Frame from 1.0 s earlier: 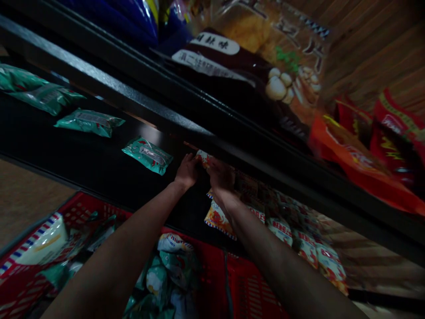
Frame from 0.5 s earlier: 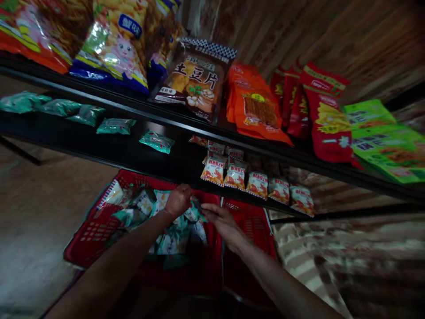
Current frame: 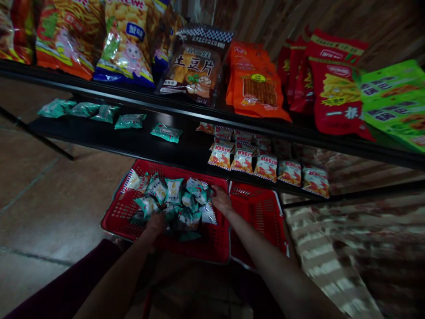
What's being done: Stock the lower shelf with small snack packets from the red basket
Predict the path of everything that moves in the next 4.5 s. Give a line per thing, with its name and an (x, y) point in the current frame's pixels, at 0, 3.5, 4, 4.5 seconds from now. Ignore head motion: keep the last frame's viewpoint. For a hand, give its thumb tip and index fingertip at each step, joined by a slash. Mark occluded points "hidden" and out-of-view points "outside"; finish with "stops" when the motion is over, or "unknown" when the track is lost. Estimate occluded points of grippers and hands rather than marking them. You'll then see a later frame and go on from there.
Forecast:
white and orange snack packet: hidden (178, 222) (191, 202) (207, 221)
right hand: (213, 194)/(209, 188) (195, 228)/(189, 228) (212, 235)/(207, 234) (234, 210)/(230, 200)

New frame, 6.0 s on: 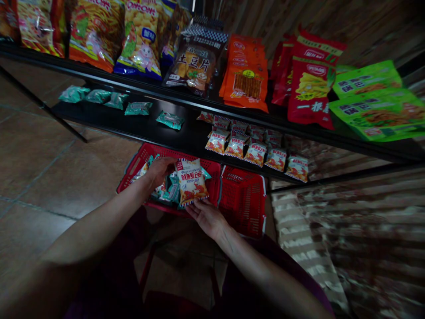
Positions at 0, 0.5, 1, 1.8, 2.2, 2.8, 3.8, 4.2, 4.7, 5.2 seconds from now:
white and orange snack packet: (192, 182) (191, 180) (189, 181) (193, 177) (191, 175) (197, 192) (208, 183) (210, 185) (200, 164) (198, 174)
left hand: (177, 161)/(177, 161) (176, 161)/(176, 162) (176, 160)/(174, 161) (187, 172)/(181, 172) (184, 171)/(181, 170) (193, 184)/(191, 183) (193, 190)/(192, 186) (195, 191)/(194, 186) (193, 177)/(188, 175) (191, 169)/(191, 170)
right hand: (193, 199)/(197, 198) (192, 198)/(197, 197) (190, 198)/(195, 198) (193, 194)/(197, 194) (205, 189)/(209, 183) (213, 174)/(212, 174) (227, 173)/(230, 171) (228, 172)/(231, 171) (212, 183)/(215, 183) (203, 187)/(206, 187)

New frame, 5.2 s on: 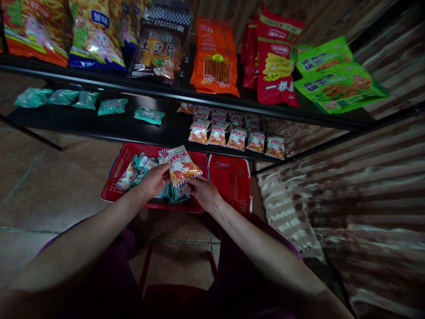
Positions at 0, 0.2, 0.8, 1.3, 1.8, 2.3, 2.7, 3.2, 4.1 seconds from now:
white and orange snack packet: (181, 166) (182, 167) (179, 170) (188, 170) (191, 168) (172, 169) (177, 172) (179, 173) (180, 172)
left hand: (174, 162)/(174, 163) (172, 164)/(172, 164) (174, 167)/(172, 164) (180, 172)/(183, 169) (177, 169)/(177, 164) (167, 159)/(172, 160) (169, 162)/(175, 160) (168, 158)/(168, 161) (167, 158)/(165, 160)
right hand: (186, 178)/(190, 177) (187, 179)/(190, 179) (199, 166)/(196, 167) (195, 171)/(195, 168) (197, 167)/(198, 164) (183, 184)/(181, 171) (190, 179)/(191, 178) (192, 182)/(195, 176) (194, 184)/(200, 183)

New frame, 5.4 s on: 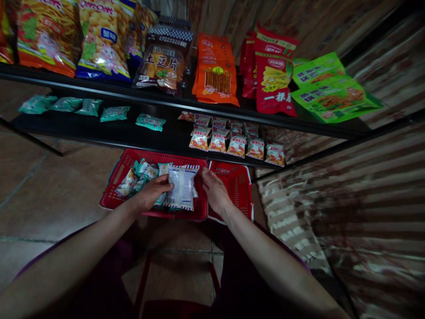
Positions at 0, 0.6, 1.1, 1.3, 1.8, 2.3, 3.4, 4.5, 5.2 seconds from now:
white and orange snack packet: (181, 187) (196, 182) (198, 182) (193, 175) (185, 168) (185, 167) (182, 183) (174, 172) (182, 126)
left hand: (178, 186)/(178, 180) (184, 193)/(183, 191) (184, 194)/(186, 191) (182, 188)/(181, 187) (183, 184)/(182, 172) (183, 185)/(181, 171) (177, 172)/(175, 172) (175, 171)/(171, 167) (181, 130)/(176, 123)
right hand: (202, 172)/(202, 170) (214, 167)/(216, 171) (215, 164)/(217, 168) (210, 165)/(211, 169) (195, 182)/(201, 170) (193, 182)/(196, 171) (193, 182)/(186, 185) (182, 182)/(183, 178) (183, 142)/(186, 134)

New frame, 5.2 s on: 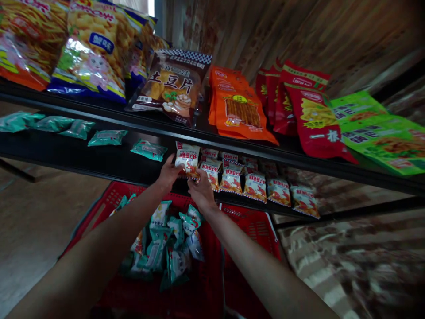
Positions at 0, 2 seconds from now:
left hand: (185, 166)/(179, 155) (188, 154)/(185, 151)
right hand: (187, 182)/(192, 169) (187, 169)/(185, 161)

